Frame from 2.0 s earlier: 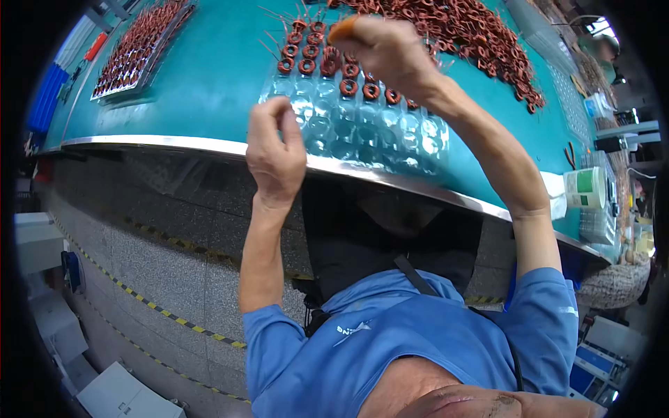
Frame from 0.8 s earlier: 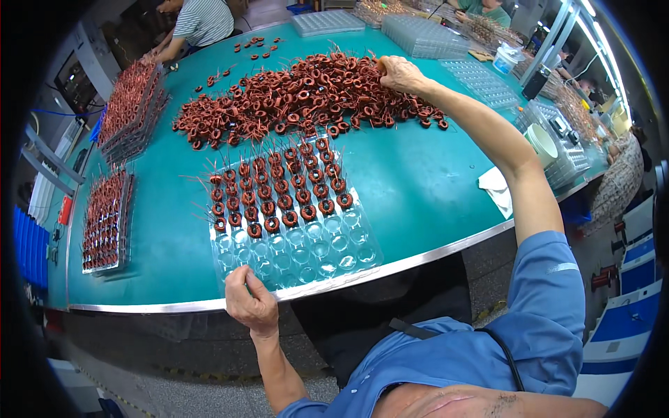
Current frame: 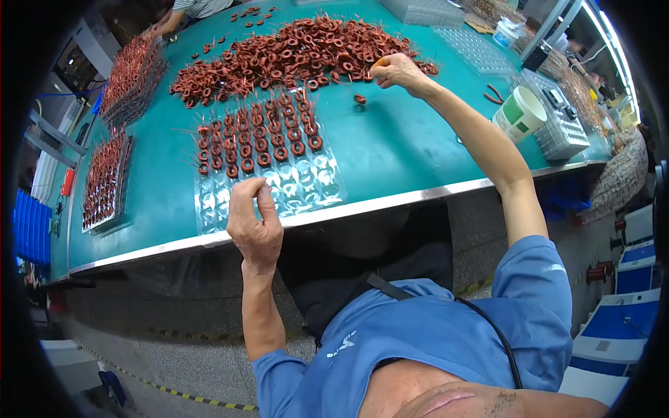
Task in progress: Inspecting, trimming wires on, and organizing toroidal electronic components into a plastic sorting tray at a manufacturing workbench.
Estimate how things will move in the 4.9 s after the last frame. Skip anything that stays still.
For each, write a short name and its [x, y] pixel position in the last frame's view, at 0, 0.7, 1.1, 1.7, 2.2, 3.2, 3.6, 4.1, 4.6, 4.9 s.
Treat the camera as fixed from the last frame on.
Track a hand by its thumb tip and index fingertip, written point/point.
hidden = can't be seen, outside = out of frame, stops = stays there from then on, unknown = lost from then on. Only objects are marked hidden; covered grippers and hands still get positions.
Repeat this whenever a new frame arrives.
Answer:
copper-wound toroidal coil: [360, 100] [340, 134] [356, 185] [343, 188] [332, 191] [328, 196] [329, 216] [336, 216] [332, 199] [349, 196]
left hand: [260, 193]/[260, 188] [312, 188]/[308, 176] [358, 165]/[366, 167] [368, 189]/[364, 169] [349, 183]/[349, 183] [342, 197]/[338, 185] [320, 211]/[336, 206] [346, 211]/[349, 198] [347, 192]/[339, 177] [365, 202]/[356, 184]
right hand: [374, 69]/[372, 72] [349, 139]/[341, 126] [375, 171]/[370, 142] [392, 181]/[386, 174] [375, 162]/[364, 168] [371, 170]/[358, 187] [354, 186]/[350, 187] [366, 181]/[357, 174] [380, 171]/[377, 157] [378, 177]/[369, 189]

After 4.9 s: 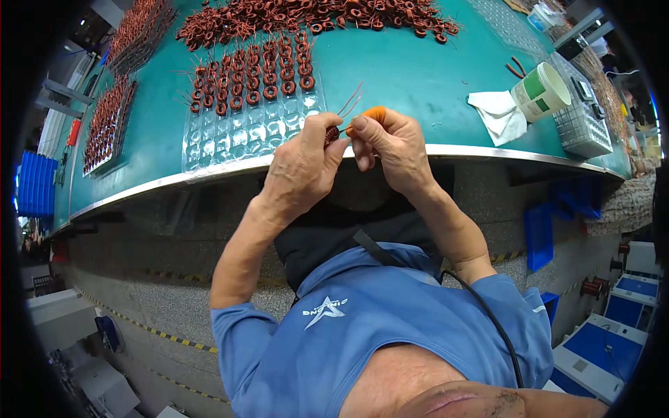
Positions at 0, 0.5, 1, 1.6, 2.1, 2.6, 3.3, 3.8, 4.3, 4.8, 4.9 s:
copper-wound toroidal coil: [330, 136] [338, 148] [335, 143] [328, 138] [294, 138] [250, 124] [207, 113] stops
copper-wound toroidal coil: hidden hidden hidden hidden hidden hidden hidden outside [289, 127] [308, 134] [311, 130]
left hand: [344, 142]/[335, 122] [350, 166]/[342, 139] [334, 142]/[340, 118] [327, 135]/[344, 135] [286, 142]/[275, 122] [211, 146]/[211, 135] [209, 156]/[211, 146] [212, 151]/[214, 140] [299, 118]/[318, 105] [312, 129]/[329, 108] [327, 136]/[330, 108]
right hand: [361, 117]/[353, 130] [360, 138]/[369, 136] [364, 121]/[359, 127] [359, 101]/[336, 110] [297, 119]/[294, 106] [205, 104]/[199, 104] outside outside [326, 92]/[304, 55] [331, 109]/[336, 93] [341, 103]/[346, 94]

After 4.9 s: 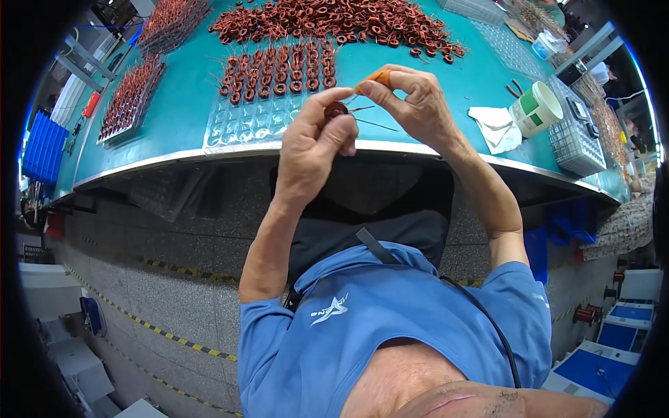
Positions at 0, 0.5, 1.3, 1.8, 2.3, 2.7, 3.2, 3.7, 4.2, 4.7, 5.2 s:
copper-wound toroidal coil: [336, 112] [344, 110] [340, 108] [341, 116] [340, 118] [362, 115] [368, 125] [355, 128] [350, 135] [351, 141] [345, 145]
left hand: [350, 115]/[353, 95] [363, 113]/[360, 96] [358, 115]/[357, 92] [336, 98]/[346, 120] [345, 111]/[357, 113] [372, 121]/[366, 111] [379, 137]/[367, 122] [364, 135]/[360, 123] [362, 146]/[356, 132] [360, 152]/[353, 134] [355, 152]/[352, 130]
right hand: [362, 92]/[366, 88] [402, 86]/[385, 95] [419, 89]/[391, 107] [387, 98]/[373, 110] [401, 99]/[385, 106] [384, 113]/[375, 126] [386, 117]/[386, 129] [378, 116]/[379, 110] [366, 118]/[375, 96] [370, 124]/[373, 120] [378, 126]/[378, 126]

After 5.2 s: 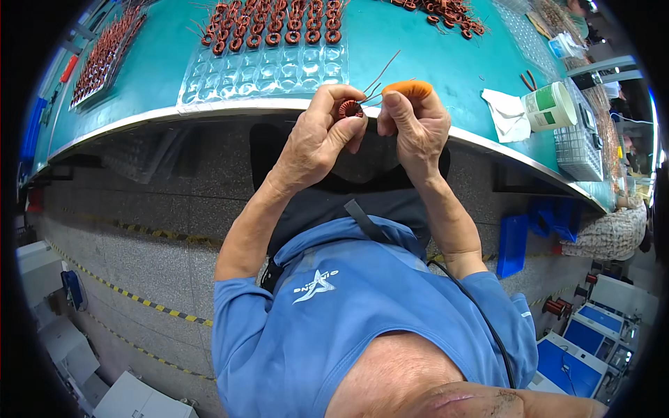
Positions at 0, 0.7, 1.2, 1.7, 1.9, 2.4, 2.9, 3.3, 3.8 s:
copper-wound toroidal coil: [350, 111] [307, 96] [186, 68] [203, 45] stops
copper-wound toroidal coil: hidden hidden hidden hidden hidden [434, 24] [443, 42] [446, 42] [396, 49]
left hand: [360, 120]/[358, 93] [301, 95]/[317, 95] [204, 64]/[205, 54] [205, 45]/[202, 46] [198, 49]/[198, 49] [179, 58]/[174, 45] [215, 57]/[213, 40] [306, 61]/[308, 49] [398, 46]/[406, 66]
right hand: [392, 94]/[390, 93] [353, 68]/[344, 69] [425, 3]/outside [449, 0]/outside outside [433, 7]/[443, 4] [434, 29]/[445, 24] [436, 40]/[442, 26] [399, 36]/[414, 7]

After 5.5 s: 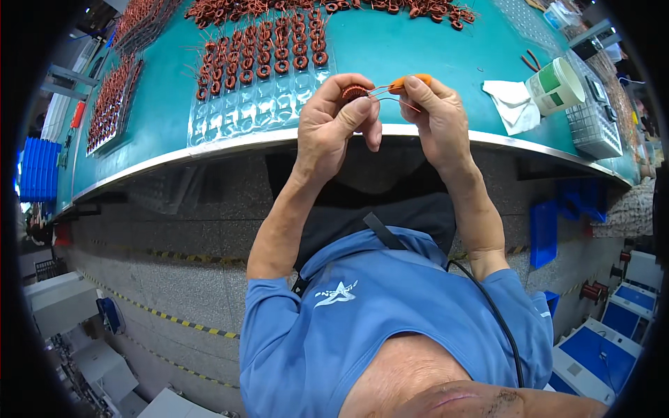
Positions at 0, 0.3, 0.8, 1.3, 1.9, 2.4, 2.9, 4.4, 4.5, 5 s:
copper-wound toroidal coil: [354, 95] [342, 100] [354, 107] [353, 112] [355, 118] [343, 120] [347, 132] [351, 130] [349, 135] [354, 143]
left hand: [365, 98]/[373, 84] [357, 107]/[359, 83] [370, 115]/[371, 97] [368, 121]/[370, 100] [357, 130]/[370, 106] [335, 112]/[356, 117] [356, 131]/[369, 127] [362, 141]/[359, 122] [360, 150]/[357, 128] [350, 149]/[354, 131]
right hand: [413, 75]/[393, 86] [411, 90]/[394, 81] [397, 115]/[393, 114] [416, 98]/[391, 111] [411, 99]/[392, 110] [391, 109]/[386, 113] [392, 124]/[397, 95] [373, 115]/[367, 125] [371, 118]/[367, 131] [367, 116]/[364, 125]

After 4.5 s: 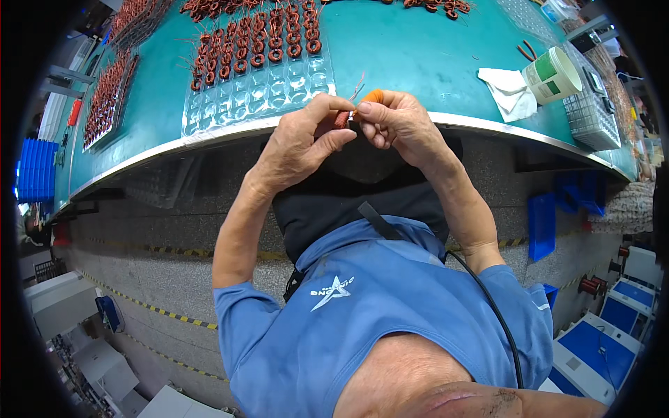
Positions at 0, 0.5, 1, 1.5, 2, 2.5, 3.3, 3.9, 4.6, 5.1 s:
copper-wound toroidal coil: [342, 119] [347, 127] [337, 124] [334, 119] [334, 115] [321, 116] [310, 119] [293, 124] [287, 125] [203, 83]
left hand: [353, 133]/[350, 112] [343, 133]/[346, 115] [343, 134]/[340, 108] [351, 129]/[336, 107] [341, 119]/[341, 101] [331, 108]/[345, 106] [320, 113]/[317, 101] [300, 121]/[305, 116] [299, 123]/[293, 111] [187, 119]/[177, 116]
right hand: [364, 102]/[360, 115] [360, 100]/[357, 110] [355, 91]/[349, 111] [356, 98]/[360, 106] [358, 90]/[352, 99] [386, 85]/[370, 96] [358, 88]/[364, 78] [313, 115]/[318, 97] [302, 99]/[304, 83] [205, 65]/[207, 61]

